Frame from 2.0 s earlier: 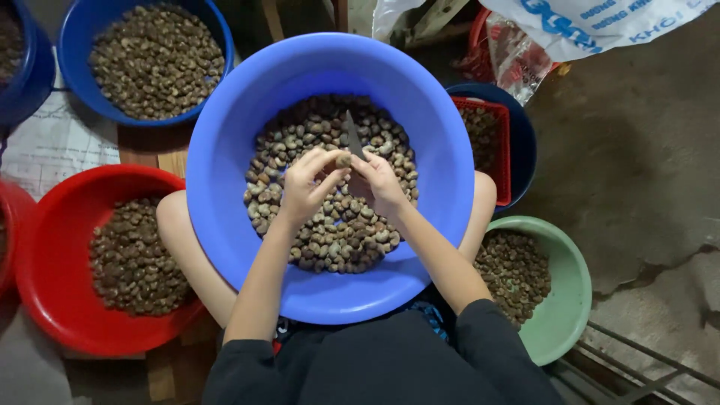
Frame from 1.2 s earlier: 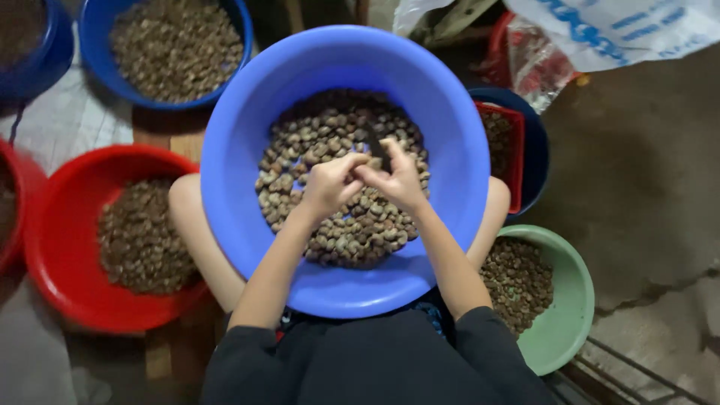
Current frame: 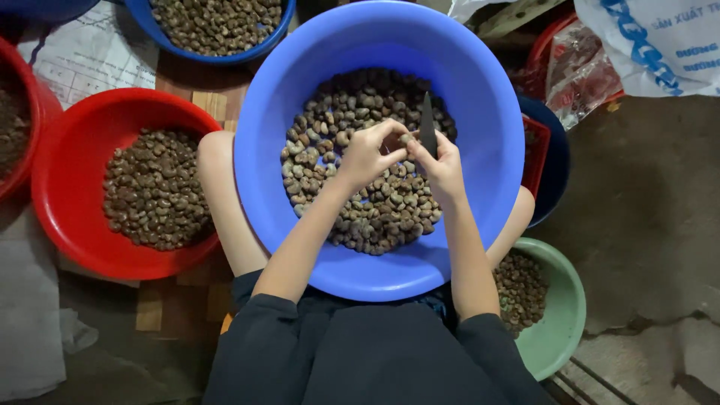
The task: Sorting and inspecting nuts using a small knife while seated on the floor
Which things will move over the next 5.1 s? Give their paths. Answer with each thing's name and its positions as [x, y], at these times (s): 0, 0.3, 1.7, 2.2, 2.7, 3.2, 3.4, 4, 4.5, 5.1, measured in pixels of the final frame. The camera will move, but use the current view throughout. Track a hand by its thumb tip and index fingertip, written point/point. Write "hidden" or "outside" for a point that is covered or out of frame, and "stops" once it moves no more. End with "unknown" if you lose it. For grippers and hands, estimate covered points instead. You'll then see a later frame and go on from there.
small dark knife: [428, 127] [431, 124] [433, 141] [435, 131] [435, 135] [413, 143] [436, 129] [515, 124] [419, 113] [403, 127]
grey-green cashew nut: [406, 139] [403, 126] [408, 132] [412, 149] [414, 156] [405, 150] [412, 149] hidden hidden hidden
left hand: [407, 152]/[407, 135] [396, 135]/[401, 123] [401, 139]/[411, 137] [407, 157]/[408, 152] [422, 166]/[424, 145] [403, 156]/[408, 155] [409, 159]/[406, 147] [342, 137]/[341, 133] [361, 148]/[357, 141] [390, 126]/[388, 127]
right hand: [410, 140]/[413, 141] [430, 138]/[422, 139] [432, 145]/[419, 145] [431, 143]/[426, 161] [423, 152]/[413, 150] [414, 150]/[420, 157] [416, 149]/[421, 141] [498, 113]/[505, 111] [407, 128]/[412, 131] [398, 145]/[398, 148]

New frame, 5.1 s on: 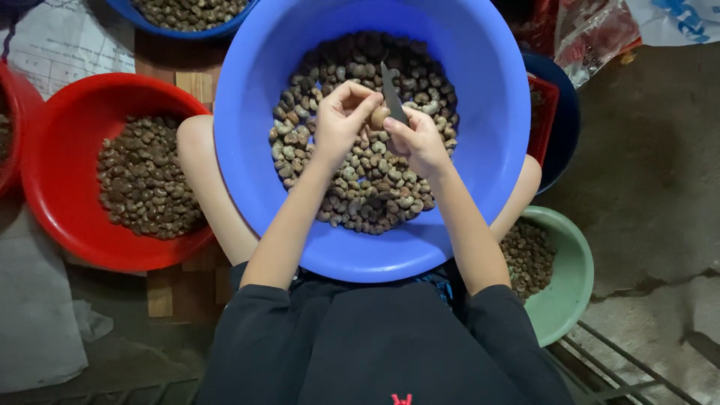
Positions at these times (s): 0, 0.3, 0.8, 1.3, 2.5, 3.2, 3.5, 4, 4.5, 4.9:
small dark knife: [393, 97] [410, 86] [421, 87] [404, 98] [412, 94] [411, 96] [448, 86] [468, 80] [420, 84] [411, 93]
tan cashew nut: [380, 115] [395, 106] [392, 98] [389, 102] [391, 116] [393, 107] [416, 111] hidden hidden hidden
grey-brown cashew nut: hidden hidden hidden hidden hidden hidden hidden hidden [400, 107] [381, 83]
left hand: [378, 97]/[375, 98] [371, 97]/[389, 106] [384, 108]/[393, 107] [387, 114]/[389, 105] [389, 123]/[393, 105] [386, 116]/[393, 102] [401, 124]/[398, 96] [361, 111]/[351, 102] [396, 114]/[401, 103] [377, 94]/[378, 83]
right hand: [388, 118]/[389, 120] [405, 107]/[400, 109] [413, 108]/[408, 101] [409, 109]/[417, 120] [404, 109]/[401, 114] [411, 108]/[417, 113] [417, 106]/[426, 96] [441, 85]/[455, 83] [404, 98]/[403, 104] [415, 103]/[421, 106]

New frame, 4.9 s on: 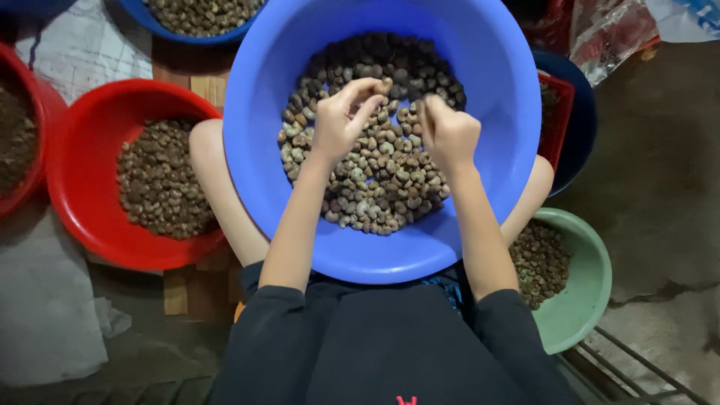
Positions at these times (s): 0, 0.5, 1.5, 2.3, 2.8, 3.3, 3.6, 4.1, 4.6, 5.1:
small dark knife: [416, 94] [424, 92] [396, 115] [408, 98] [399, 104] [578, 112] [567, 68] [432, 94] [426, 71] [405, 94]
grey-brown cashew nut: [385, 85] [401, 115] [380, 104] [390, 110] [379, 115] hidden hidden hidden hidden hidden
pale green cashew nut: hidden hidden hidden hidden hidden hidden hidden hidden [397, 89] [382, 97]
left hand: [381, 96]/[382, 85] [391, 121]/[400, 112] [376, 114]/[385, 113] [390, 119]/[397, 105] [377, 124]/[382, 115] [365, 112]/[353, 88] [386, 134]/[374, 113] [381, 140]/[377, 129] [396, 100]/[400, 98] [379, 107]/[388, 102]
right hand: [420, 105]/[426, 108] [420, 107]/[418, 113] [396, 118]/[400, 128] [395, 111]/[391, 107] [403, 114]/[408, 116] [567, 90]/[611, 95] [543, 51]/[557, 55] [431, 114]/[440, 107] [412, 82]/[410, 89] [415, 102]/[419, 109]

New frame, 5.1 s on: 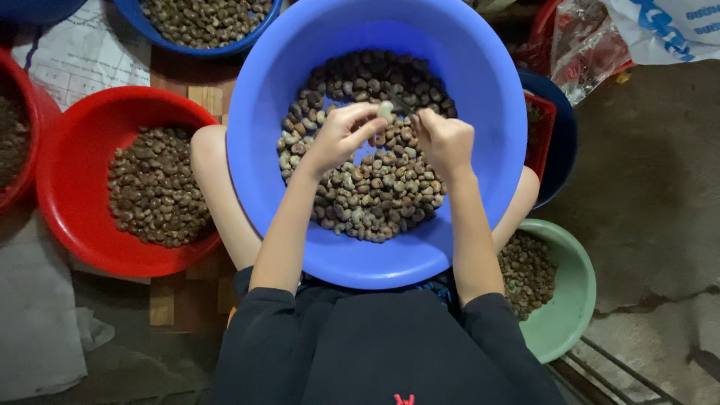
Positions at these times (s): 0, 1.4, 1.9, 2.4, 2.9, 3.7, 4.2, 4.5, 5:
pale green cashew nut: [385, 110] [381, 99] [369, 96] [378, 107] [395, 136] [395, 136] [419, 115] [497, 156] hidden
left hand: [382, 119]/[390, 115] [374, 107]/[382, 90] [365, 106]/[368, 86] [374, 120]/[376, 101] [394, 144]/[397, 130] [391, 146]/[396, 145] [418, 122]/[419, 132] [499, 164]/[498, 163] [536, 175]/[526, 124]
right hand: [415, 116]/[420, 123] [407, 123]/[401, 131] [407, 123]/[414, 128] [413, 123]/[422, 131] [405, 130]/[397, 126] [409, 131]/[417, 136] outside/[719, 402] outside [639, 308]/[637, 312]

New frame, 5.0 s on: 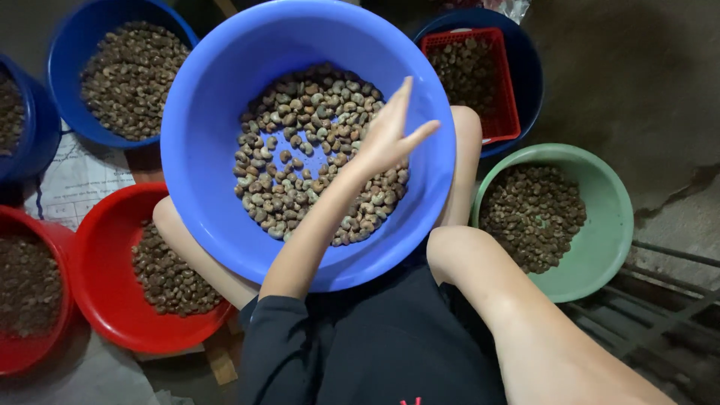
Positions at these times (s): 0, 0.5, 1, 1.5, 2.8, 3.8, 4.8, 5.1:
small dark knife: hidden hidden hidden [363, 39] [296, 101] [295, 120] [294, 134] [296, 122]
grey cashew nut: hidden hidden hidden hidden [291, 113] [263, 133] [259, 136] [263, 141]
left hand: [434, 122]/[407, 78] [342, 154]/[329, 127] [371, 199]/[370, 195] [336, 160]/[340, 155] [288, 123]/[293, 113] [266, 142]/[264, 128] [263, 144]/[254, 131] [267, 150]/[259, 135]
right hand: [561, 219]/[558, 224] [629, 204]/[630, 218] [403, 23]/[385, 26] [361, 49]/[363, 52] [311, 116]/[321, 113] [306, 129]/[318, 133] [303, 140]/[310, 137] [312, 130]/[317, 129]

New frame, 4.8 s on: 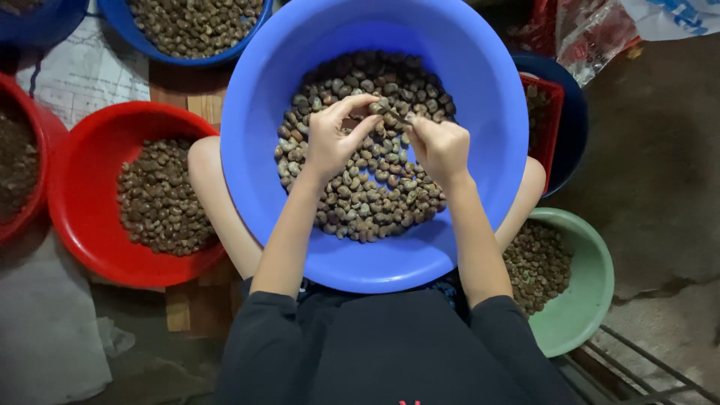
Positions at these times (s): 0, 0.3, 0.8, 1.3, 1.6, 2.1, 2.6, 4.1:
small dark knife: [398, 116] [404, 105] [413, 106] [404, 118] [409, 103] [539, 103] [437, 90] [418, 98]
grey cashew nut: [379, 107] [384, 114] [394, 128] [384, 119] [388, 129] hidden hidden hidden
left hand: [379, 116]/[377, 100] [383, 123]/[383, 106] [398, 140]/[399, 127] [386, 131]/[383, 119] [391, 133]/[388, 119] [346, 124]/[344, 124] [377, 136]/[371, 119] [391, 131]/[394, 114]
right hand: [407, 125]/[411, 125] [416, 119]/[420, 119] [406, 131]/[401, 128] [406, 120]/[418, 129] [390, 129]/[399, 117] [526, 88]/[541, 83] [425, 103]/[428, 100] [401, 115]/[407, 115]

